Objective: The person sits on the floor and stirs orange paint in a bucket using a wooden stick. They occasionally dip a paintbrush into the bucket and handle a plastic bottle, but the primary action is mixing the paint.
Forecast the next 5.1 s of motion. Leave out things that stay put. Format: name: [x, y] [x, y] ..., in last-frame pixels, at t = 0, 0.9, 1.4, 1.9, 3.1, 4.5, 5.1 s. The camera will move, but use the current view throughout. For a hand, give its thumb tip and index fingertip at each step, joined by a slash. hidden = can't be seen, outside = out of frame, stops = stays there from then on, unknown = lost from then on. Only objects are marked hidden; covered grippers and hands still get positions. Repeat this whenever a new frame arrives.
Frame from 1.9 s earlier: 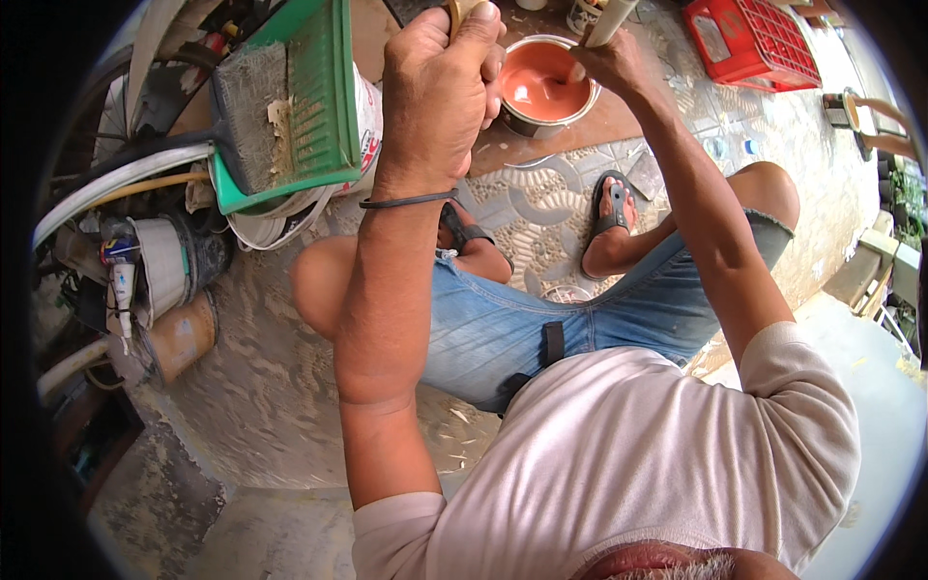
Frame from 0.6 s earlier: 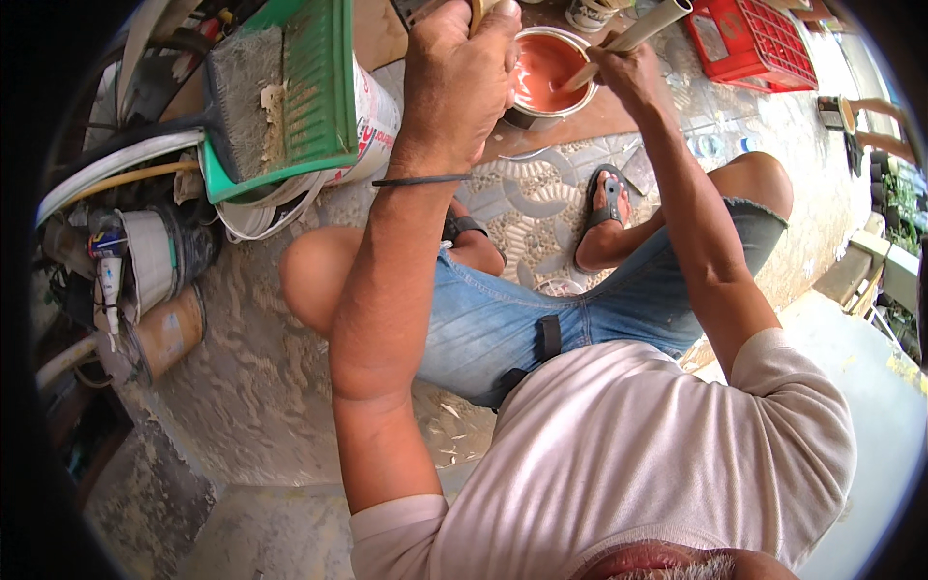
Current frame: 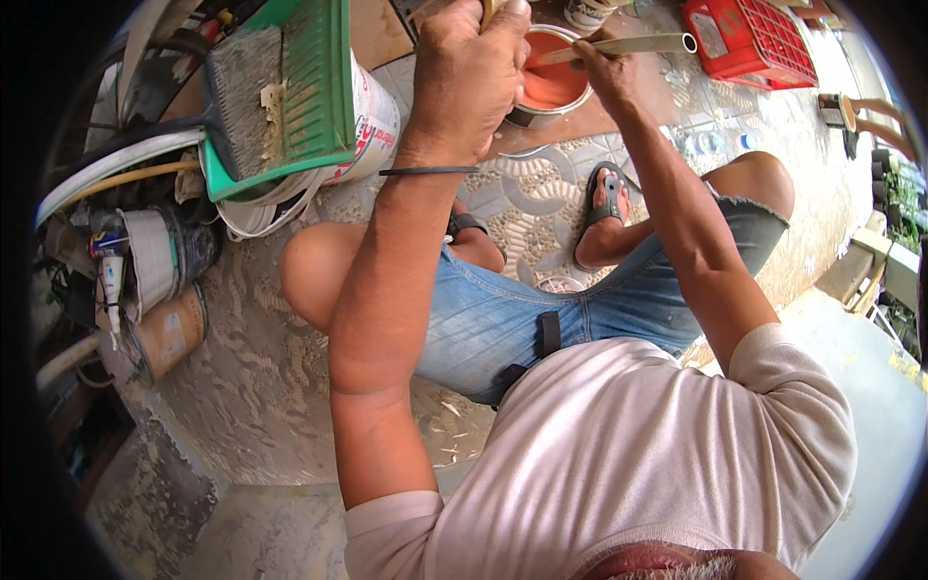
pale tubular stirring stick: [615, 46] [628, 54] [612, 38] [585, 33] [588, 31] stops
paintbrush with orange bristles: [493, 9] [500, 19] [490, 24] hidden [469, 21] [460, 9] [439, 70]
left hand: outside/[530, 28] [524, 4]/[536, 31] [519, 7]/[525, 37] outside/[524, 11] outside outside/[491, 25] [440, 87]/[423, 104]
right hand: [576, 41]/[579, 47] [588, 52]/[596, 58] [574, 49]/[581, 53] [556, 42]/[561, 42] [565, 45]/[569, 43] [555, 51]/[559, 53] [564, 43]/[570, 42]

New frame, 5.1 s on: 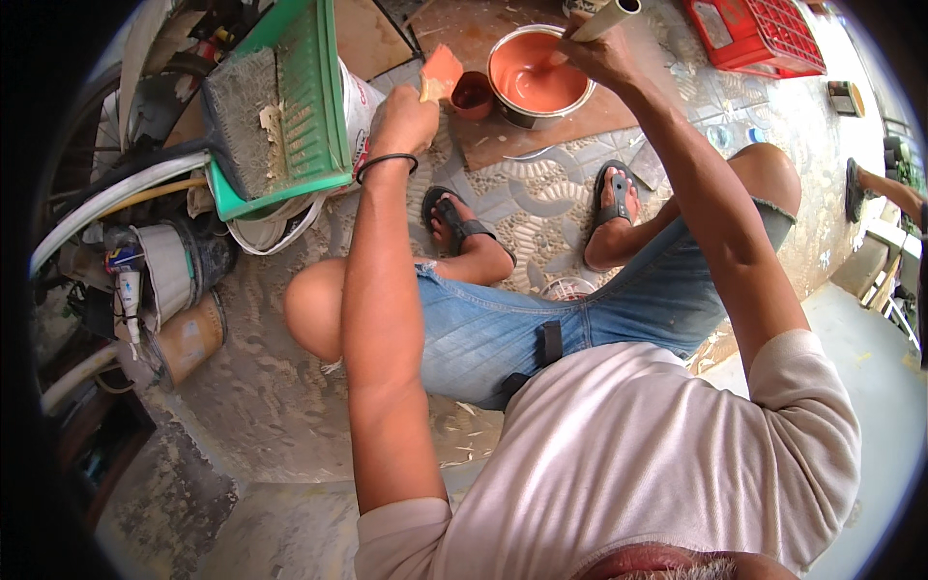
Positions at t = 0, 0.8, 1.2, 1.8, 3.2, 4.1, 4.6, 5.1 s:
pale tubular stirring stick: [592, 29] [598, 30] [597, 28] [587, 34] [598, 37] [592, 23] [586, 31] [572, 37]
paintbrush with orange bristles: [436, 78] [457, 87] [460, 89] [464, 91] hidden hidden hidden hidden
left hand: [438, 96]/[423, 113] [447, 101]/[433, 103] [477, 99]/[469, 95] [470, 98]/[459, 89] [462, 70]/[441, 72] [443, 69]/[429, 61] [437, 65]/[423, 54] [434, 67]/[422, 57]

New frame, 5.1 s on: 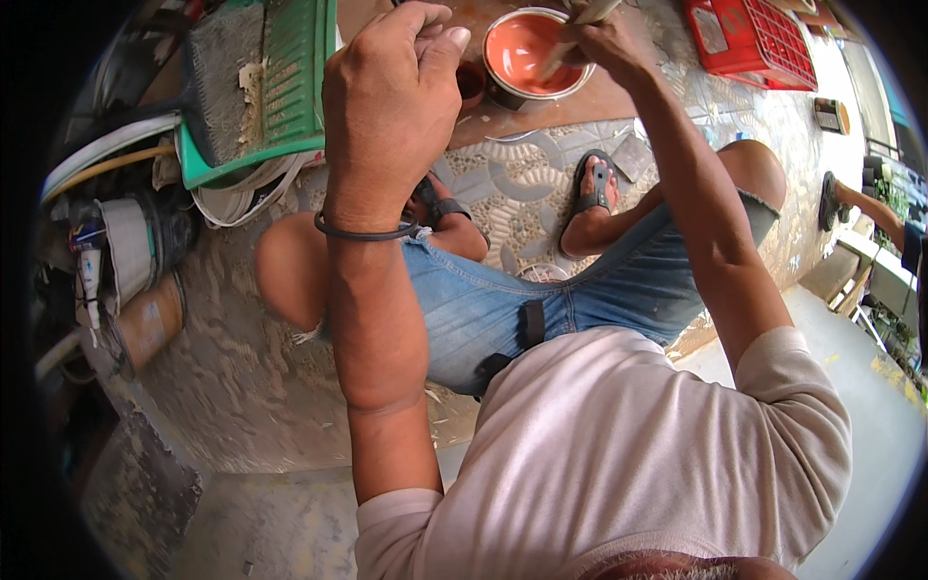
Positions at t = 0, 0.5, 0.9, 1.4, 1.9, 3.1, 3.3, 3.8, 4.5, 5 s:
pale tubular stirring stick: [579, 23] [562, 20] [562, 21] [557, 17] [590, 25] [648, 50] [628, 43] [624, 36] [621, 37] [622, 29]
left hand: [460, 21]/[444, 11] [472, 22]/[456, 8] [462, 26]/[450, 12] [472, 25]/[459, 10] [474, 30]/[461, 16] [489, 48]/[476, 30] [504, 43]/[488, 24] stops
right hand: [563, 24]/[565, 27] [551, 18]/[553, 21] [549, 20]/[551, 21] [548, 11]/[552, 13] [575, 18]/[581, 19] [600, 44]/[608, 48] [583, 34]/[588, 39] [574, 26]/[580, 29] [582, 32]/[585, 40] [578, 26]/[583, 29]

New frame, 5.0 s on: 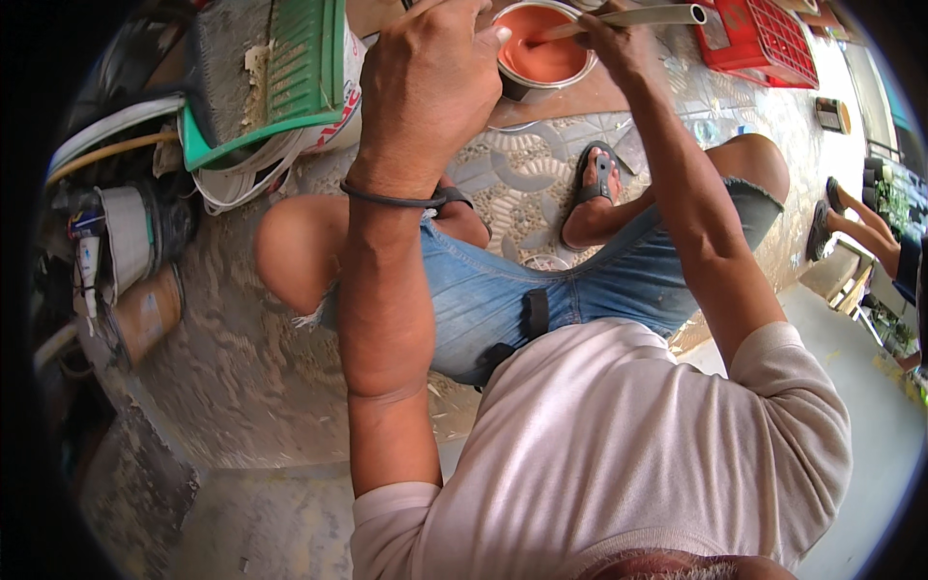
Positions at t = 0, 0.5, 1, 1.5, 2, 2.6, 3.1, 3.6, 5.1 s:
pale tubular stirring stick: [621, 19] [665, 47] [579, 17] [571, 21] [561, 27] [579, 21] [594, 17] stops
paintbrush with orange bristles: hidden hidden hidden hidden hidden [444, 74] [426, 76] [424, 107] [639, 72]
blue bottle cap: [738, 129] [738, 129] [738, 129] [738, 129] [738, 129] [738, 129] [738, 129] [738, 129] [716, 130]
right hand: [576, 16]/[581, 20] [643, 28]/[644, 34] outside unknown

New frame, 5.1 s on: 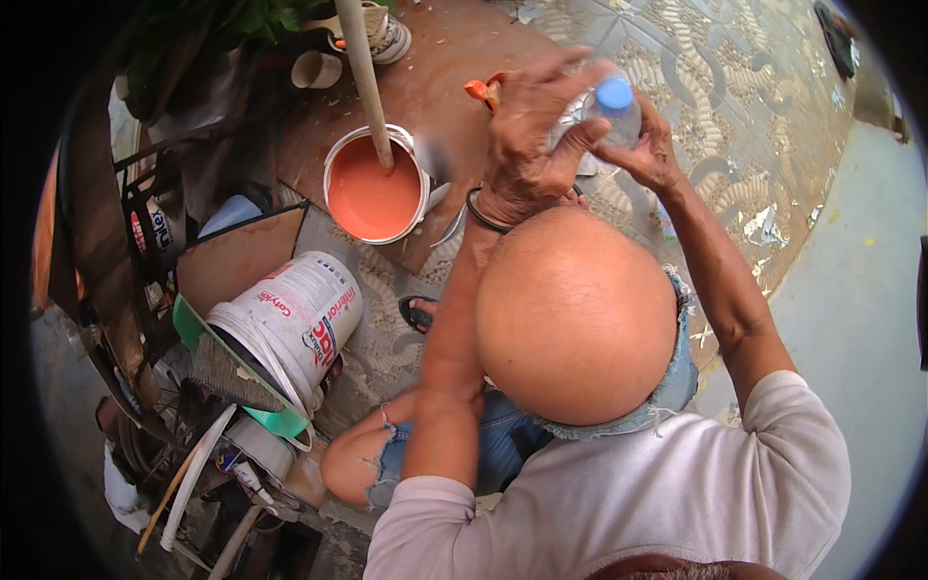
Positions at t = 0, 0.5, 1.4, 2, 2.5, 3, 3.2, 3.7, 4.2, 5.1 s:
clear plastic bottle: [606, 122] [584, 156] [584, 97] [584, 97] [582, 102] [580, 101] [579, 102] [574, 124] [560, 153] [601, 39]
blue bottle cap: [613, 96] [551, 146] hidden hidden hidden hidden hidden [482, 141] [515, 152] [639, 16]
left hand: [593, 121]/[579, 75] [581, 146]/[546, 127] [465, 166]/[474, 180] [480, 165]/[486, 177] [488, 165]/[491, 177] [491, 165]/[492, 176] [492, 164]/[493, 174] [498, 135]/[495, 120] [528, 150]/[513, 143] [483, 116]/[455, 109]
right hand: [593, 144]/[602, 92] [573, 178]/[589, 131] [611, 118]/[614, 91] [612, 119]/[616, 94] [614, 121]/[615, 95] [613, 118]/[612, 92] [608, 120]/[610, 94] [572, 152]/[571, 102] [577, 171]/[583, 133] [587, 43]/[599, 16]

